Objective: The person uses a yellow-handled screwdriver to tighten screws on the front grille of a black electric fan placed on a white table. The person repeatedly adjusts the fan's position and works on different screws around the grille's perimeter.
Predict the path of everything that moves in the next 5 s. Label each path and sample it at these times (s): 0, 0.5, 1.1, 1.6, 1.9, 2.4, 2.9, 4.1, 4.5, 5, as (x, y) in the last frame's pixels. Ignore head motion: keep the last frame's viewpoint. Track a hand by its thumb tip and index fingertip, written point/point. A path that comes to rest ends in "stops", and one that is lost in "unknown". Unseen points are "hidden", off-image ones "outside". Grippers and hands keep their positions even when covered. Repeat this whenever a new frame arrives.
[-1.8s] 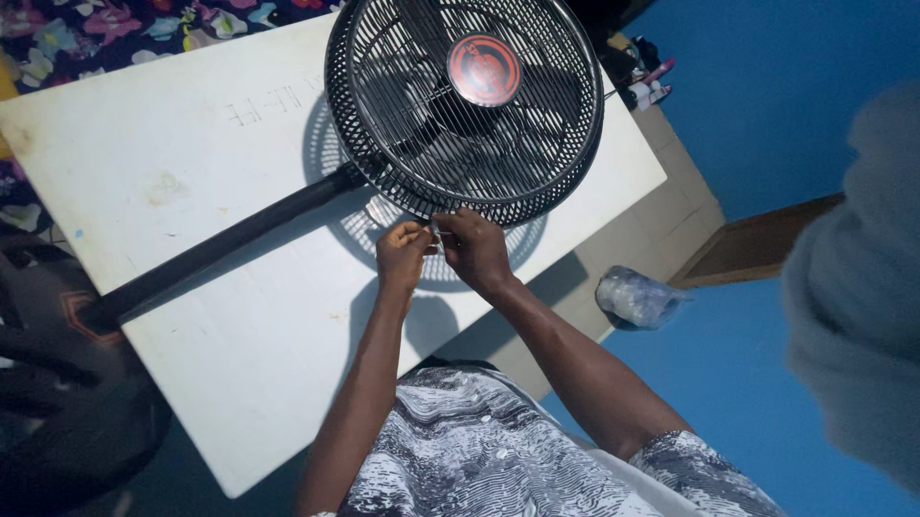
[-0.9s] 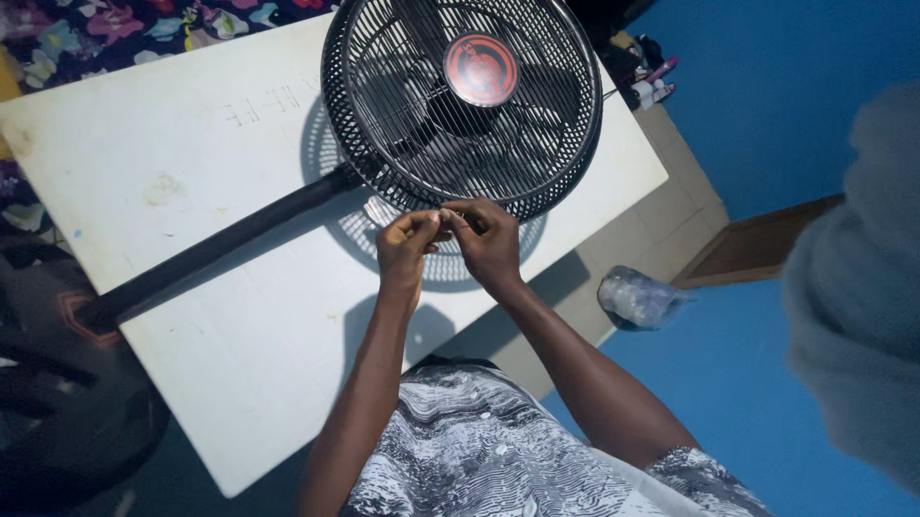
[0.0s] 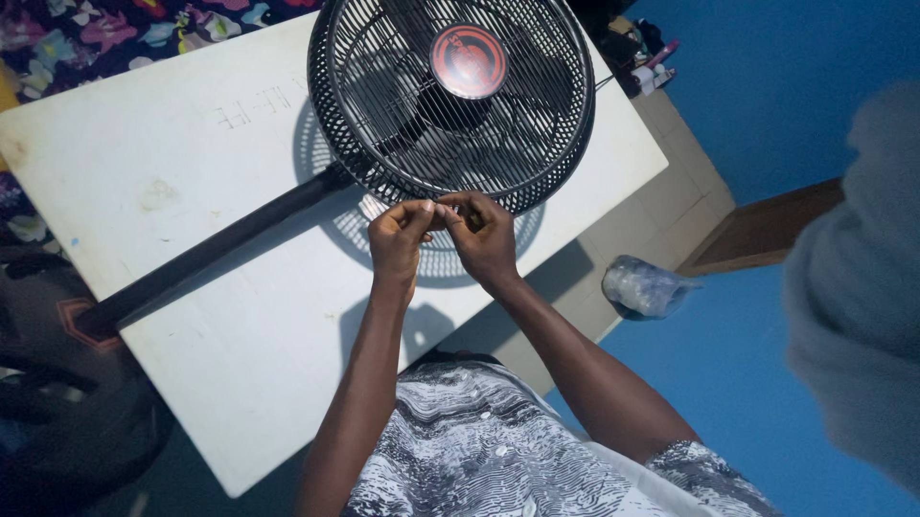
yellow-handled screwdriver: (469, 215) (469, 213) (450, 222) hidden hidden hidden hidden (463, 217) (450, 212) (448, 211)
left hand: (429, 204)/(436, 211) (395, 213)/(393, 218) (411, 216)/(414, 227) stops
right hand: (444, 210)/(442, 205) (445, 208)/(446, 205) (433, 222)/(431, 213) (434, 228)/(428, 217) (431, 226)/(425, 221) (431, 231)/(420, 225) (427, 228)/(424, 221) (451, 221)/(452, 214) (445, 218)/(446, 211) (439, 215)/(441, 210)

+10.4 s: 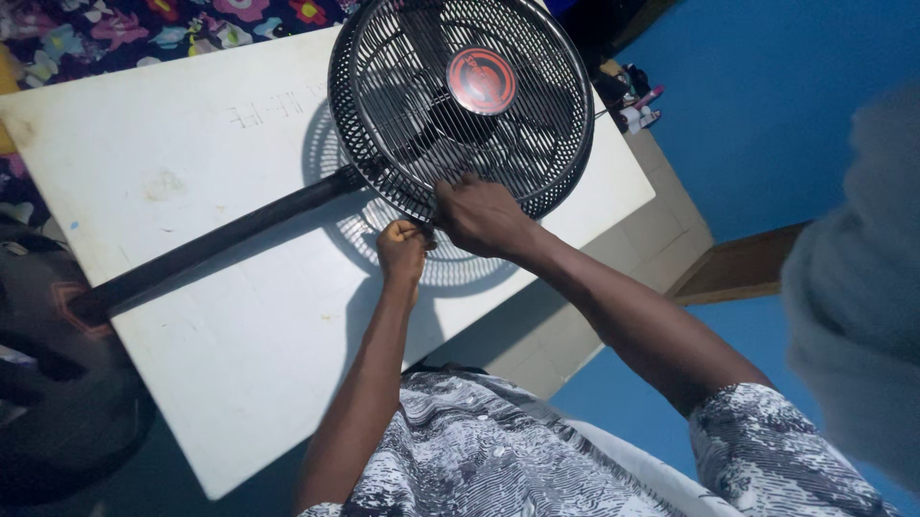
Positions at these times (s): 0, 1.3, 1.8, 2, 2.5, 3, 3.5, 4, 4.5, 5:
yellow-handled screwdriver: (437, 208) hidden hidden (436, 204) (438, 207) (454, 207) (460, 202) (461, 189) (455, 185) (444, 188)
left hand: (425, 234)/(424, 228) (427, 232)/(424, 217) (412, 211)/(417, 228) (412, 209)/(416, 227) (413, 207)/(417, 225) (418, 210)/(419, 227) (428, 210)/(428, 225) (434, 202)/(434, 215) stops
right hand: (439, 211)/(450, 203) (443, 224)/(443, 213) (445, 215)/(442, 208) (446, 211)/(440, 204) (443, 214)/(450, 209) (462, 209)/(463, 199) (467, 208)/(475, 200) (467, 191)/(475, 192) (466, 189)/(462, 175) (446, 189)/(460, 189)

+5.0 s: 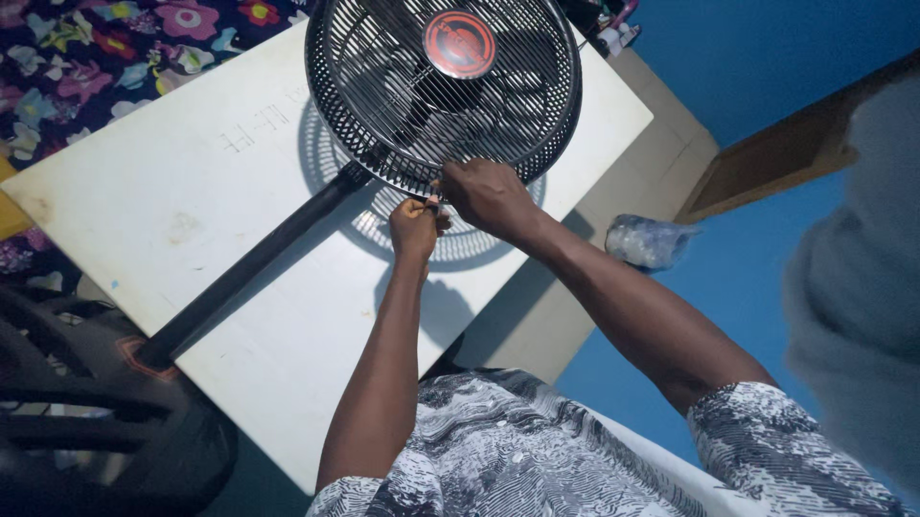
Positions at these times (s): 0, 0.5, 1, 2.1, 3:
right hand: (441, 188)/(456, 184) (451, 188)/(455, 174) (444, 185)/(461, 189) (451, 190)/(459, 185) (462, 186)/(458, 181)

